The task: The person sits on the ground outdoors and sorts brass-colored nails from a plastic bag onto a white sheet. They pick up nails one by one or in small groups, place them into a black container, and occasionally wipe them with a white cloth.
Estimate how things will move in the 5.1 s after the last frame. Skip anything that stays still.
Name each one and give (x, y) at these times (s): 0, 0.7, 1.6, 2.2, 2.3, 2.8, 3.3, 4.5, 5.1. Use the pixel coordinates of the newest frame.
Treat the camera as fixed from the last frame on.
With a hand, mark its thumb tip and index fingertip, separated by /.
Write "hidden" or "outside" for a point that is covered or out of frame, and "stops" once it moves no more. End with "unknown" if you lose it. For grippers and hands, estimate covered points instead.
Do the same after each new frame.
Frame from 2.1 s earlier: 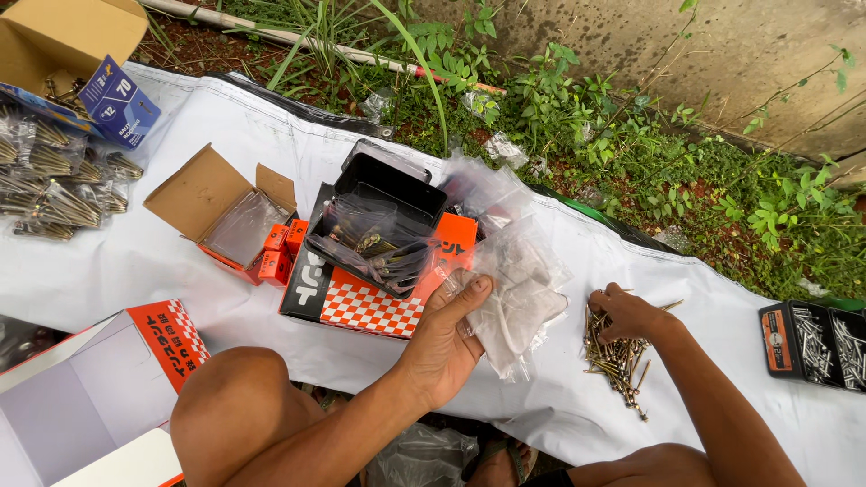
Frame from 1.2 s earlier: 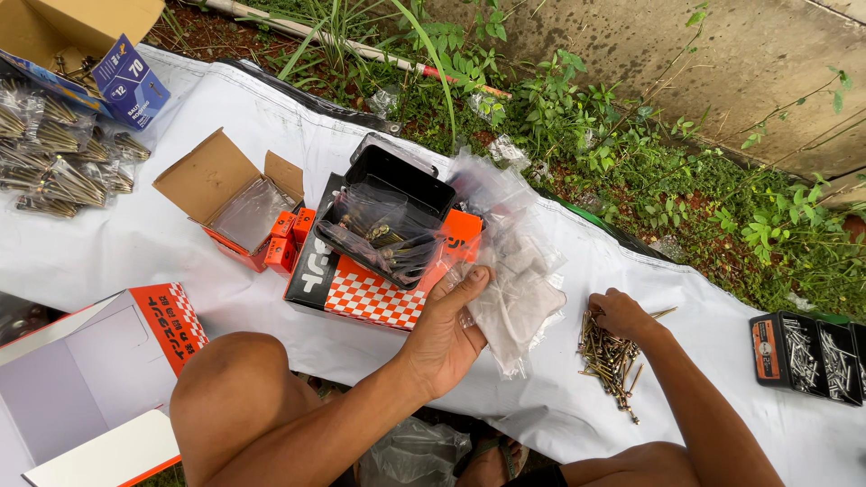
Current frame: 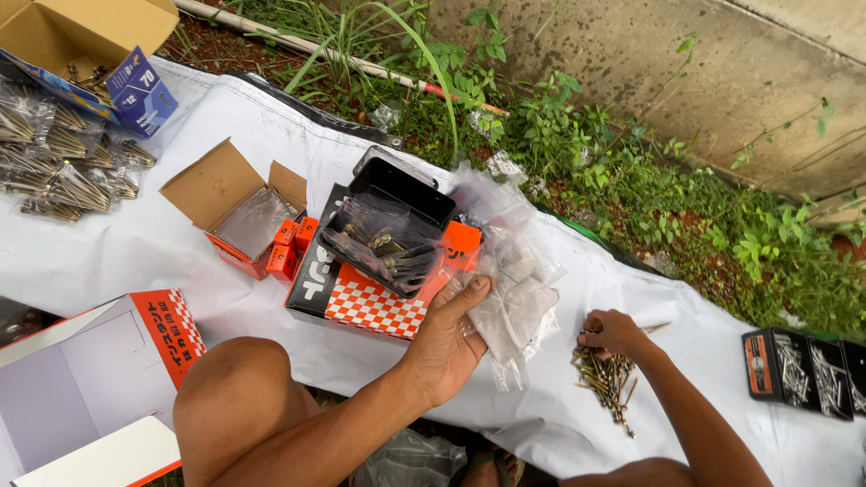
handful of brass nails: (591, 338) (626, 308) (492, 326) (496, 339) (497, 341) (494, 324) (484, 313) (484, 325) (486, 326)
left hand: (485, 281)/(483, 277) (472, 276)/(478, 276) (473, 282)/(501, 277) (489, 297)/(498, 295) (490, 297)/(500, 294) (483, 286)/(506, 269) (474, 272)/(495, 258) (479, 279)/(506, 268) (485, 284)/(512, 272)
right hand: (579, 338)/(587, 332) (616, 303)/(615, 299) (495, 305)/(486, 281) (517, 313)/(512, 299) (520, 312)/(520, 309) (543, 304)/(537, 289) (557, 297)/(538, 277) (577, 253)/(579, 253) (608, 234)/(608, 226)

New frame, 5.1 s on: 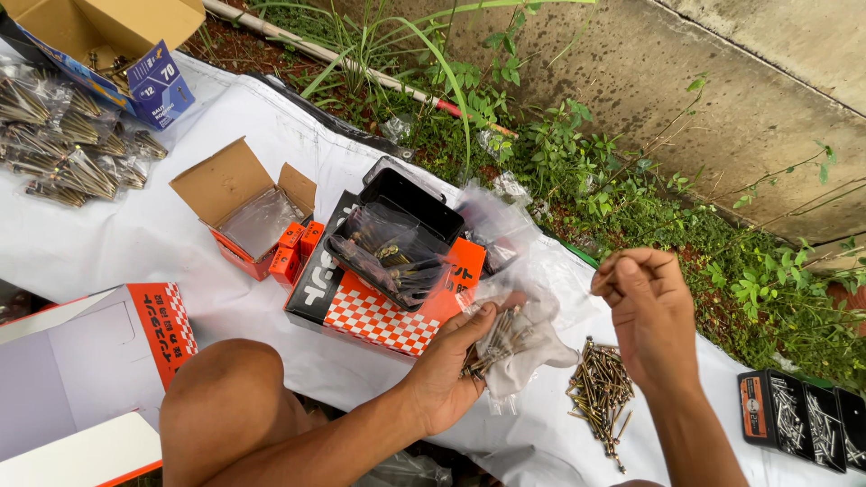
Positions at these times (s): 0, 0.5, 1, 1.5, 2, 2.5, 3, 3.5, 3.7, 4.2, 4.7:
handful of brass nails: (490, 349) (482, 359) (487, 360) (484, 356) (488, 356) (488, 360) (492, 365) stops
single brass nail: hidden hidden hidden (593, 294) (614, 309) (604, 304) (559, 320) (543, 323) (537, 330) (520, 311) (500, 301)
left hand: (494, 306)/(520, 296) (493, 308)/(511, 302) (495, 310)/(502, 313) (495, 312)/(492, 311) (500, 317)/(496, 315) (501, 321)/(495, 325) (504, 323)/(510, 321) (505, 325)/(510, 325) (516, 339)/(515, 335) (507, 328)/(508, 321) (508, 328)/(523, 319)
right hand: (618, 267)/(619, 259) (564, 301)/(564, 305) (572, 297)/(576, 309) (599, 289)/(576, 283) (631, 290)/(644, 276) (623, 289)/(651, 287) (572, 303)/(581, 290) (565, 302)/(570, 296) (554, 302)/(559, 298) (550, 342)/(534, 281) (563, 320)/(561, 309)

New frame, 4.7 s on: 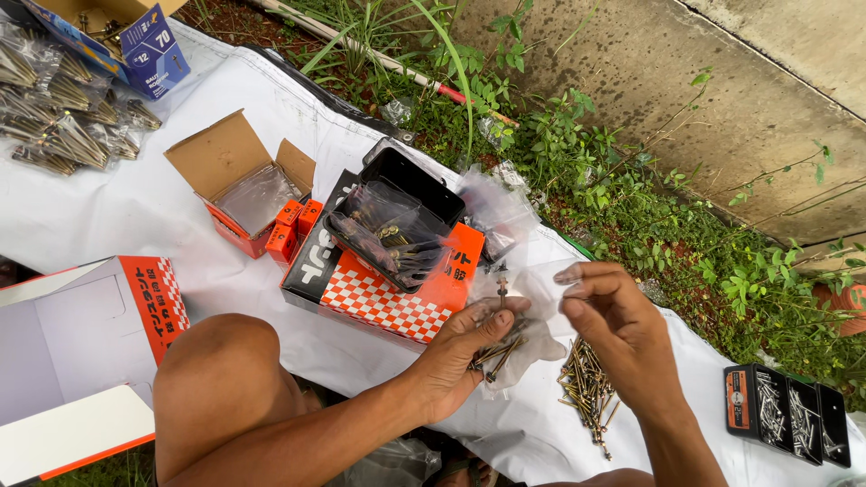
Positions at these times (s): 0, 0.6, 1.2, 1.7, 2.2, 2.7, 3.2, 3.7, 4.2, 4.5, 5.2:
clear plastic bags with white cloth: (521, 329) (507, 313) (505, 298) (507, 319) (516, 318) (518, 325) (507, 314) stops
handful of brass nails: (495, 354) (478, 330) (475, 332) (481, 333) (484, 339) (487, 346) (480, 332) (478, 328) (476, 338) stops
single brass nail: (502, 287) (462, 269) (463, 267) hidden hidden hidden hidden hidden hidden hidden hidden
single brass nail: hidden hidden hidden (535, 330) (549, 312) hidden hidden hidden hidden hidden (545, 333)
left hand: (509, 314)/(523, 306) (472, 273)/(499, 275) (469, 271)/(504, 268) (477, 276)/(503, 269) (480, 283)/(508, 278) (487, 291)/(516, 291) (475, 274)/(503, 270) (478, 275)/(505, 270) (476, 280)/(504, 275) (479, 281)/(511, 278) (473, 278)/(504, 275)
right hand: (565, 308)/(563, 296) (543, 321)/(534, 302) (505, 347)/(494, 341) (535, 309)/(546, 292) (561, 282)/(573, 282) (552, 277)/(555, 277) (541, 309)/(549, 298) (532, 309)/(534, 305) (537, 300)/(546, 299) (538, 306)/(541, 278) (539, 309)/(540, 302)

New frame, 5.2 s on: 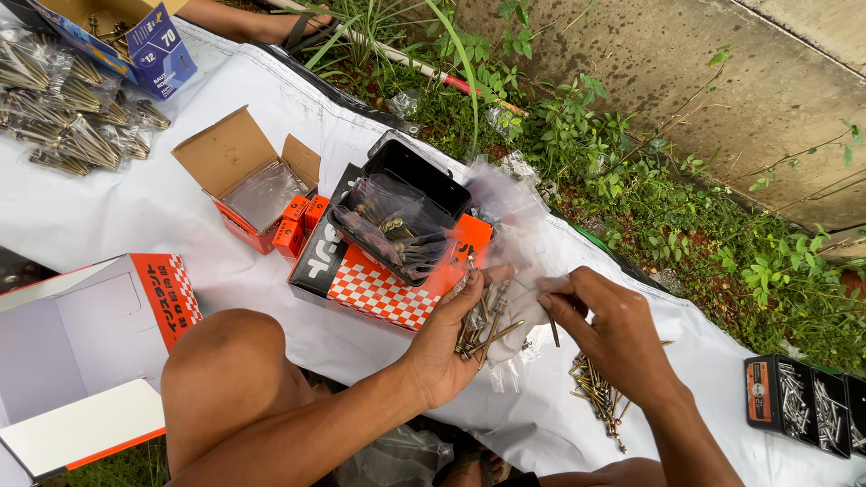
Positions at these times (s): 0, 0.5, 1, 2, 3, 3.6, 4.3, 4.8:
clear plastic bags with white cloth: (514, 314) (522, 311) (530, 316) (536, 329) (516, 287) (514, 300) (525, 298) (512, 297)
handful of brass nails: (482, 330) (484, 340) (492, 350) (501, 361) (479, 321) (478, 322) (485, 328) (475, 319)
single brass nail: (553, 326) (566, 304) (610, 289) (507, 288) hidden hidden hidden hidden
single brass nail: hidden hidden hidden hidden hidden (563, 294) (568, 268) (533, 291)
left hand: (479, 272)/(510, 268) (488, 281)/(516, 280) (503, 294)/(528, 295) (515, 305)/(538, 304) (481, 264)/(510, 259) (480, 264)/(503, 257) (488, 272)/(509, 266) (475, 260)/(497, 260)
right hand: (547, 301)/(548, 295) (572, 279)/(576, 266) (642, 275)/(657, 269) (575, 306)/(559, 288) (509, 333)/(490, 337) (578, 297)/(588, 288) (566, 282)/(567, 260) (557, 294)/(552, 284)

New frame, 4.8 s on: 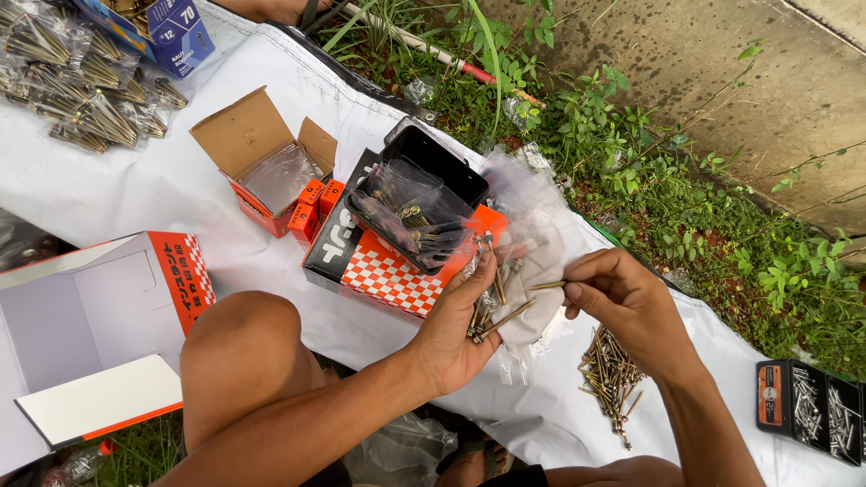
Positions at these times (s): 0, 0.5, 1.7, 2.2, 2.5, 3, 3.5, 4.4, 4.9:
clear plastic bags with white cloth: (528, 291) (536, 295) (529, 290) (526, 289) (533, 292) (525, 296) (532, 296) (550, 307) (551, 309)
handful of brass nails: (489, 311) (495, 316) (488, 304) (486, 310) (491, 314) (488, 316) (491, 315) (501, 337) (503, 337)
single brass nail: (549, 285) (550, 301) (609, 248) (533, 288) (548, 287) (574, 287) (603, 287) (659, 260) (673, 262)
left hand: (492, 251)/(514, 252) (498, 259)/(520, 261) (488, 254)/(512, 249) (487, 258)/(515, 252) (495, 264)/(519, 258) (493, 259)/(515, 256) (498, 261)/(515, 257) (521, 287)/(548, 290) (520, 288)/(548, 290)
right hand: (573, 290)/(569, 279) (573, 282)/(570, 273) (628, 254)/(653, 258) (534, 292)/(540, 278) (547, 281)/(555, 284) (543, 292)/(546, 285) (647, 264)/(657, 256) (722, 254)/(747, 250) (734, 256)/(767, 256)

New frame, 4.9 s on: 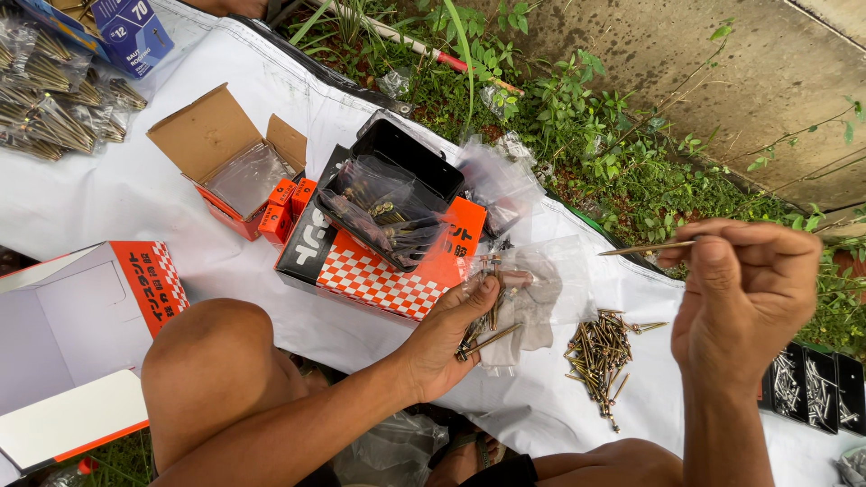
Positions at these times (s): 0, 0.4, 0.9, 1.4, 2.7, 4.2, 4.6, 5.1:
clear plastic bags with white cloth: (528, 300) (528, 304) (528, 306) (527, 309) (509, 286) (505, 288) (513, 296) (508, 288)
handful of brass nails: (480, 331) (483, 334) (484, 334) (488, 336) (469, 310) (462, 301) (467, 310) (463, 304)
single brass nail: (645, 248) (615, 257) (597, 261) (558, 289) hidden hidden hidden hidden
left hand: (496, 281)/(524, 281) (499, 281)/(527, 280) (501, 282)/(529, 280) (506, 294)/(532, 284) (482, 260)/(498, 252) (470, 257)/(497, 249) (483, 268)/(507, 266) (474, 261)/(499, 256)
right hand: (704, 238)/(737, 236) (672, 247)/(694, 241) (647, 247)/(670, 240) (587, 262)/(596, 261) (558, 298)/(565, 278) (519, 281)/(537, 279) (533, 287)/(545, 281) (534, 273)/(537, 268)

